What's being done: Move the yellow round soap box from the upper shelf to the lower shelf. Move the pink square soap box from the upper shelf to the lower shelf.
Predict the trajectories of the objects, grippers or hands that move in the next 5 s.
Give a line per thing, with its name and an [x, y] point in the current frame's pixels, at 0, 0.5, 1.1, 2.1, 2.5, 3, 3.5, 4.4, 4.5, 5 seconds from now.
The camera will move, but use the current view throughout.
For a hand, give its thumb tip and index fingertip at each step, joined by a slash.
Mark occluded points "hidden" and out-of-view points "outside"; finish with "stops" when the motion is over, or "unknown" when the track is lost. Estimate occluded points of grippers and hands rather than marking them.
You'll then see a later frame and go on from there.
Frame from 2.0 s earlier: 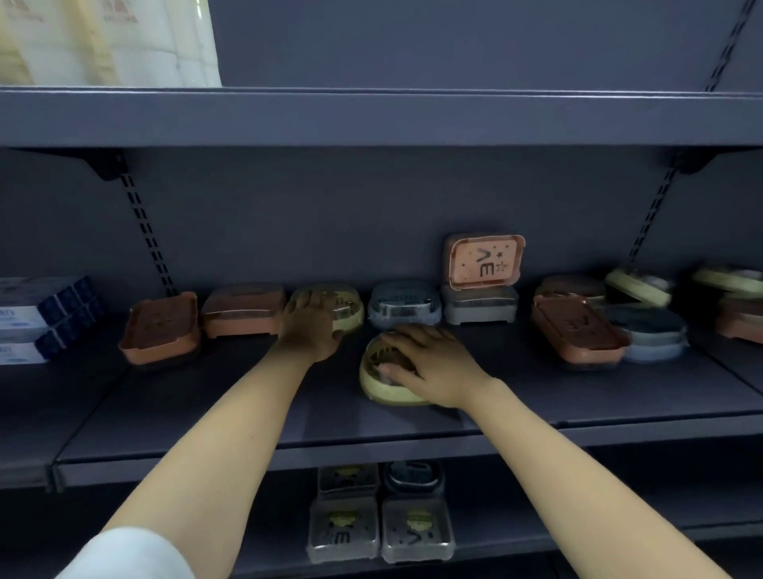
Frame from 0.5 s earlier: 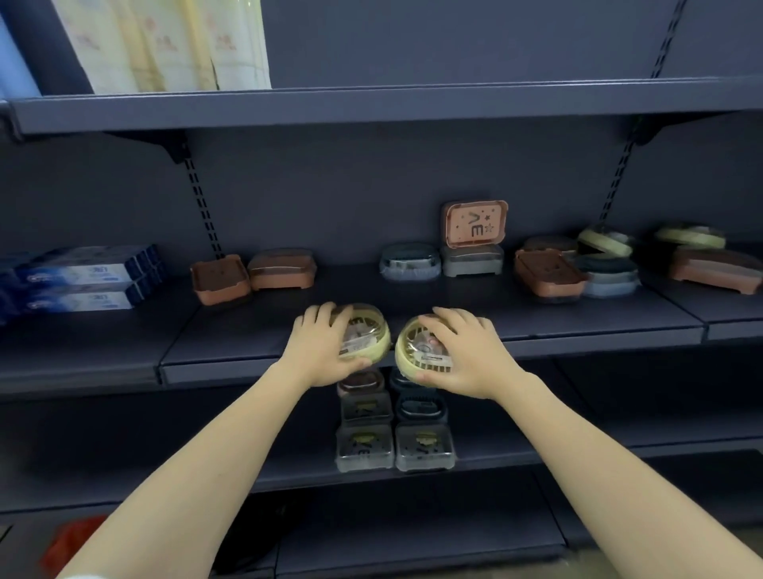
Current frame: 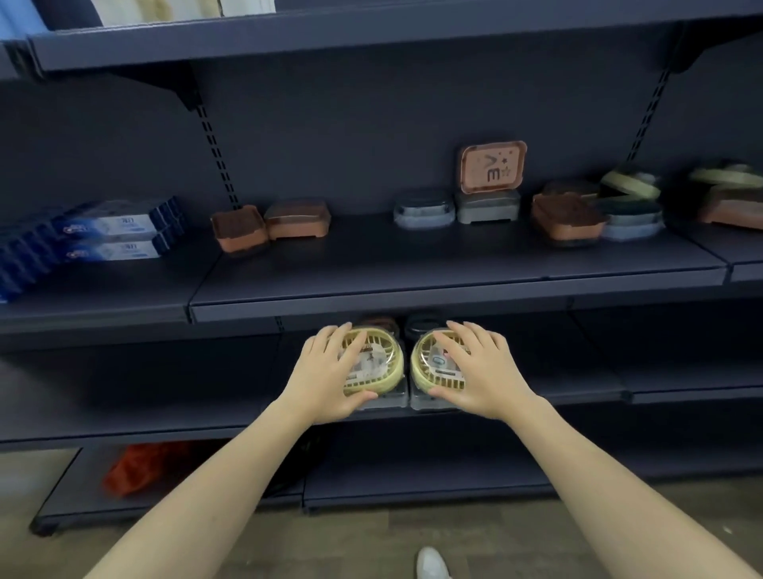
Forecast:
yellow round soap box: [370, 362] [390, 371] [387, 343] [384, 323] [373, 325] stops
yellow round soap box: [444, 363] [453, 365] [427, 343] [420, 320] stops
pink square soap box: [240, 229] [240, 229] [240, 229] [240, 229] [240, 229] [240, 229] [240, 229] [240, 220] [238, 223] [258, 233]
pink square soap box: [298, 220] [298, 220] [298, 220] [298, 220] [298, 220] [298, 220] [298, 220] [294, 217] [295, 217] [319, 227]
left hand: [375, 394]/[355, 346] [397, 391]/[387, 343] [395, 357]/[387, 325] [392, 332]/[380, 300] [404, 355]/[394, 319] [362, 370]/[362, 333] [284, 282]/[275, 246] [278, 220]/[239, 195] [278, 224]/[241, 205] [288, 238]/[264, 218]
right hand: [429, 389]/[438, 343] [444, 388]/[446, 344] [421, 354]/[425, 321] [413, 329]/[413, 298] [416, 349]/[413, 316] [382, 366]/[382, 341] [319, 288]/[326, 280] [291, 223]/[286, 189] [290, 224]/[284, 191] [322, 230]/[310, 205]

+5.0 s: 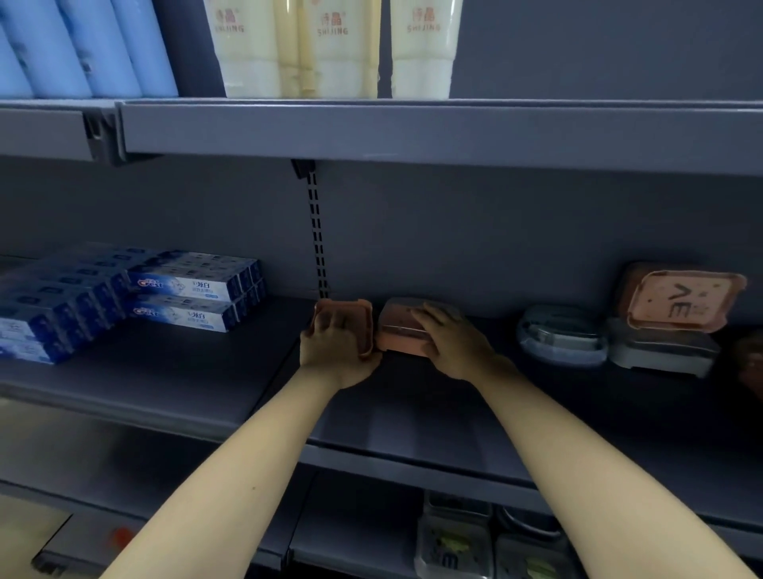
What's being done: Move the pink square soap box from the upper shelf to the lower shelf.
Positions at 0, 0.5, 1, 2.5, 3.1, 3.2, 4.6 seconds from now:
pink square soap box: [342, 327] [407, 393] [451, 421] [461, 357] [462, 384] [468, 403] [467, 563]
pink square soap box: [415, 327] [500, 402] [608, 448] [591, 430] [592, 425] [592, 425] [614, 562]
left hand: [382, 350]/[354, 314] [444, 440]/[425, 372] [475, 486]/[470, 402] [466, 346]/[468, 312] [465, 337]/[471, 346] [469, 348]/[475, 360] outside/[482, 523]
right hand: [423, 342]/[414, 305] [524, 431]/[504, 377] [626, 499]/[619, 426] [579, 458]/[589, 417] [580, 448]/[589, 412] [580, 449]/[589, 414] outside/[609, 557]

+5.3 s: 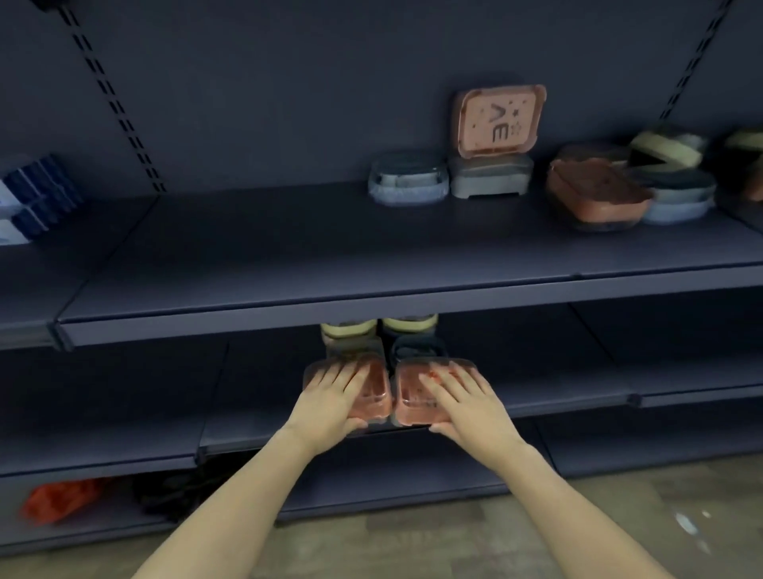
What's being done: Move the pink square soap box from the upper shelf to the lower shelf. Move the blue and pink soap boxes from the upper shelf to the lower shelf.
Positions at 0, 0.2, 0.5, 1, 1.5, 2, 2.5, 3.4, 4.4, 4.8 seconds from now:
pink square soap box: [348, 390] [354, 369] [356, 365] [355, 351] stops
pink square soap box: [434, 390] [430, 367] [421, 362] [418, 349] [424, 352] stops
pink square soap box: [498, 121] [498, 121] [498, 121] [498, 121] [498, 121] [498, 121] [498, 121] [494, 123] [493, 135] [492, 152]
left hand: [373, 413]/[368, 352] [359, 423]/[361, 365] [368, 400]/[366, 353] [380, 363]/[370, 326] [368, 390]/[359, 345] [381, 437]/[381, 371] [426, 352]/[429, 282] [441, 187]/[418, 146] stops
right hand: [432, 449]/[424, 383] [432, 421]/[421, 364] [423, 405]/[411, 356] [411, 363]/[403, 333] [413, 391]/[407, 362] [452, 440]/[447, 393] [498, 351]/[492, 297] [500, 136]/[496, 70] [509, 147]/[511, 99] [507, 170]/[502, 130]

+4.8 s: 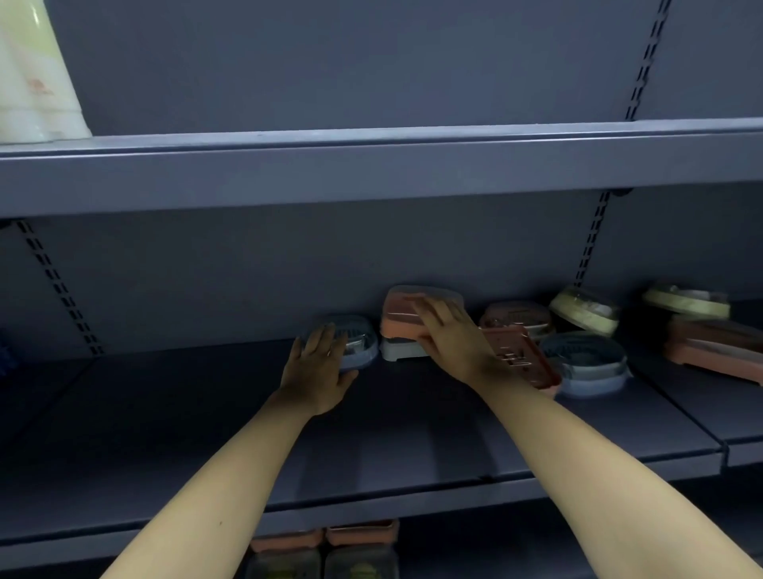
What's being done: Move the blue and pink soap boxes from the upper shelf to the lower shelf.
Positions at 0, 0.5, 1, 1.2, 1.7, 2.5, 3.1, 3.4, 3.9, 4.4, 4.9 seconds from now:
blue round soap box: [346, 343] [346, 341] [344, 355] [333, 368] [327, 407] outside outside [463, 557] [446, 506] [440, 484] [439, 487]
pink square soap box: [422, 313] [421, 312] [424, 327] [422, 337] [424, 383] [552, 571] outside [527, 536] [494, 493] [478, 472] [489, 473]
left hand: [355, 365]/[343, 326] [366, 360]/[347, 303] [363, 387]/[349, 326] [350, 404]/[339, 338] [349, 443]/[332, 366] outside/[427, 552] outside/[467, 555] outside/[453, 512] [454, 510]/[436, 464] [447, 477]/[432, 440] [453, 485]/[438, 443]
right hand: [425, 344]/[418, 308] [409, 336]/[410, 283] [413, 353]/[410, 299] [410, 368]/[406, 309] [421, 426]/[408, 359] outside/[537, 552] outside/[535, 547] [518, 562]/[503, 504] [486, 508]/[479, 464] [472, 470]/[467, 439] [472, 483]/[466, 446]

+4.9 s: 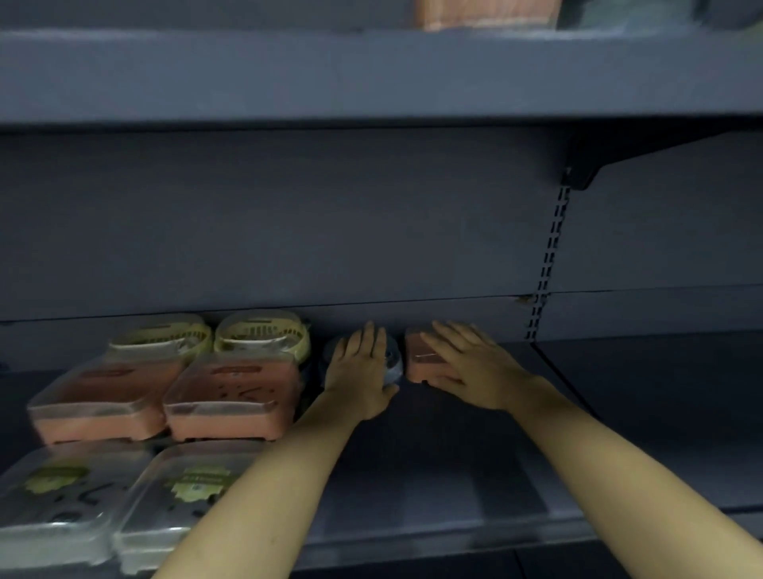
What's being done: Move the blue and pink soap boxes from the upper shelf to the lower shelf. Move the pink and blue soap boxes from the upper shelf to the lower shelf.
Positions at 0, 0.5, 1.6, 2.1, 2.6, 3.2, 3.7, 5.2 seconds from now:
pink square soap box: [489, 13] [489, 13] [489, 13] [454, 3] outside [405, 36] outside [386, 37]
blue round soap box: [614, 49] [614, 49] [614, 49] [614, 49] [614, 49] [614, 49] [614, 49] [590, 41]
left hand: [400, 379]/[381, 320] [456, 449]/[422, 351] outside outside outside outside outside [438, 19]/outside
right hand: [429, 376]/[424, 326] [492, 437]/[469, 350] outside outside outside outside outside [581, 29]/outside

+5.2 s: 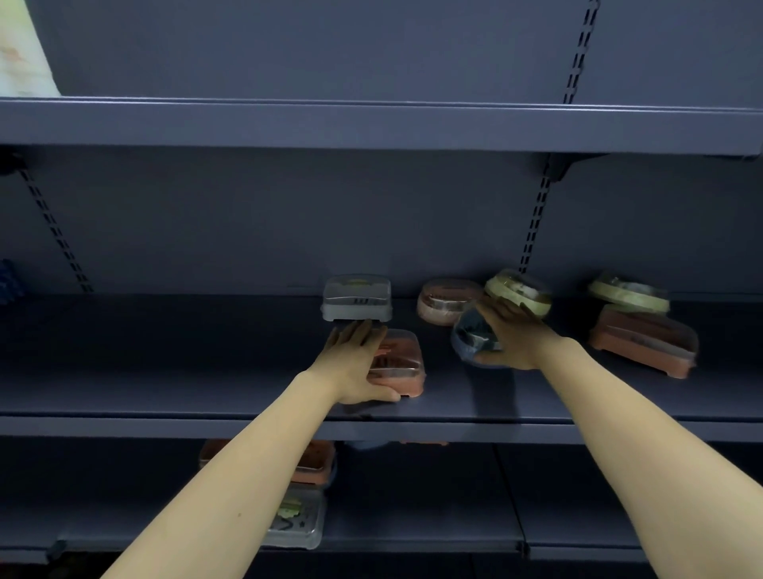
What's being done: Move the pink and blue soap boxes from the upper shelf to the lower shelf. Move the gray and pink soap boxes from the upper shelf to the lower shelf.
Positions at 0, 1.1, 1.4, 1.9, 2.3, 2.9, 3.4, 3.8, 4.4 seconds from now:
pink square soap box: [385, 363] [387, 522] [396, 538] [390, 524] [384, 513] [378, 480] [375, 462] [369, 465] [369, 465]
blue round soap box: [486, 335] [500, 461] [503, 528] [463, 535] [444, 521] [430, 486] [426, 466] stops
left hand: [400, 394]/[387, 321] [408, 567]/[394, 439] outside/[394, 465] [408, 558]/[388, 471] [398, 544]/[382, 477] [392, 501]/[378, 447] [388, 482]/[375, 431] [386, 500]/[370, 447] [373, 565]/[365, 491]
right hand: [471, 355]/[475, 296] [475, 499]/[475, 409] [476, 569]/[476, 473] [437, 564]/[443, 489] [423, 545]/[429, 488] [410, 505]/[416, 460] [406, 485]/[413, 439] [398, 503]/[413, 448] [385, 576]/[396, 491]

